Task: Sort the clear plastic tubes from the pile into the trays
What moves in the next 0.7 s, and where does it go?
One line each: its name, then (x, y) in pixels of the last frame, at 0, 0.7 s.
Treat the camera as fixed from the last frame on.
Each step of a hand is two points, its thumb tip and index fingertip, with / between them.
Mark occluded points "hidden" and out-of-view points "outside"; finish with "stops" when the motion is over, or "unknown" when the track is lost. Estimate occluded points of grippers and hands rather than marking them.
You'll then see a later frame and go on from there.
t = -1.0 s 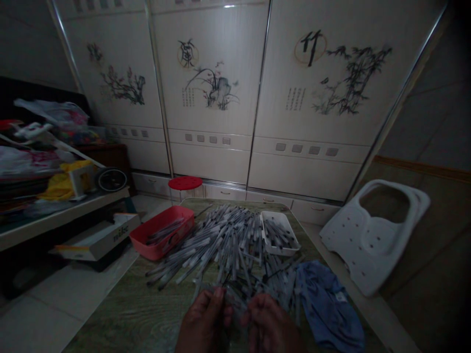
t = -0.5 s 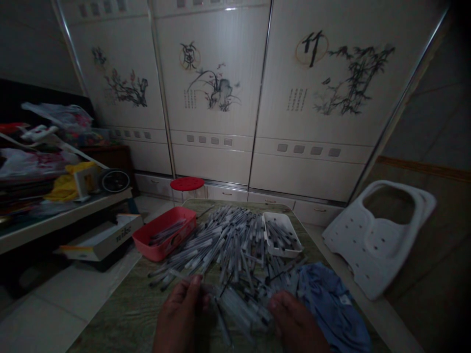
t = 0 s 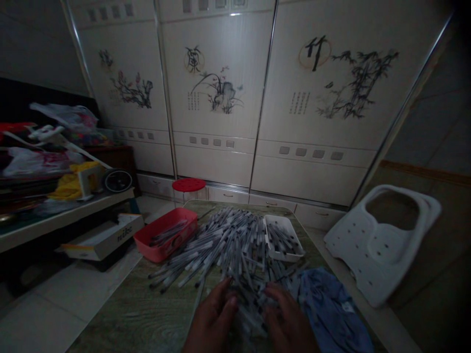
left hand: (235, 294)/(231, 278) (220, 297)/(225, 285)
right hand: (270, 306)/(264, 293) (255, 308)/(250, 311)

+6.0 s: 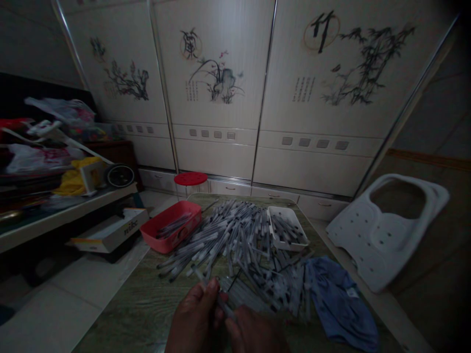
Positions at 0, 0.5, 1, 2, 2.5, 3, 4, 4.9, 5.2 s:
clear plastic tube: (219, 298) (219, 297) (197, 285) hidden hidden hidden hidden hidden hidden
left hand: (218, 278)/(221, 295) (216, 278)/(220, 288) (200, 268)/(200, 282) (225, 306)/(237, 276) (228, 307)/(241, 280) (228, 307)/(241, 280) (228, 302)/(240, 280) unknown

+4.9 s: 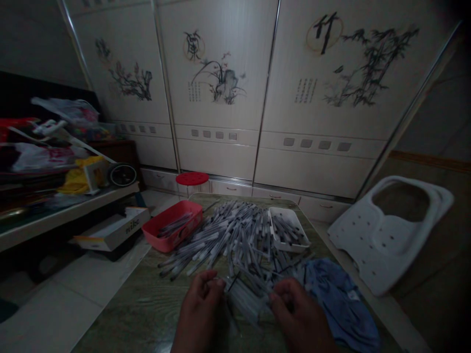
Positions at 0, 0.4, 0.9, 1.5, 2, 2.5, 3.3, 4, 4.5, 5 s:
clear plastic tube: (247, 287) (245, 287) (223, 284) hidden hidden hidden hidden hidden hidden hidden
clear plastic tube: hidden hidden hidden hidden hidden hidden hidden (223, 305) (215, 288) (202, 286)
right hand: (273, 294)/(274, 302) (261, 289)/(262, 299) (254, 304)/(256, 317) (282, 293)/(276, 288) (266, 307)/(264, 310) (264, 295)/(263, 304) (246, 259)/(250, 266) (236, 316)/(242, 339) (241, 302)/(239, 330) unknown

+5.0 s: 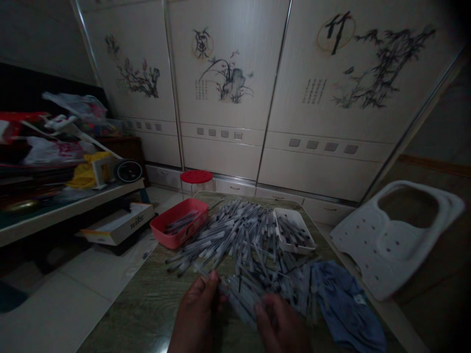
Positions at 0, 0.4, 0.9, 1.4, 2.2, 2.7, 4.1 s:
left hand: (217, 271)/(220, 286) (232, 289)/(239, 277) (231, 307)/(244, 282) (231, 307)/(244, 284) (229, 309)/(246, 285) (229, 308)/(245, 287) (214, 288)/(221, 264)

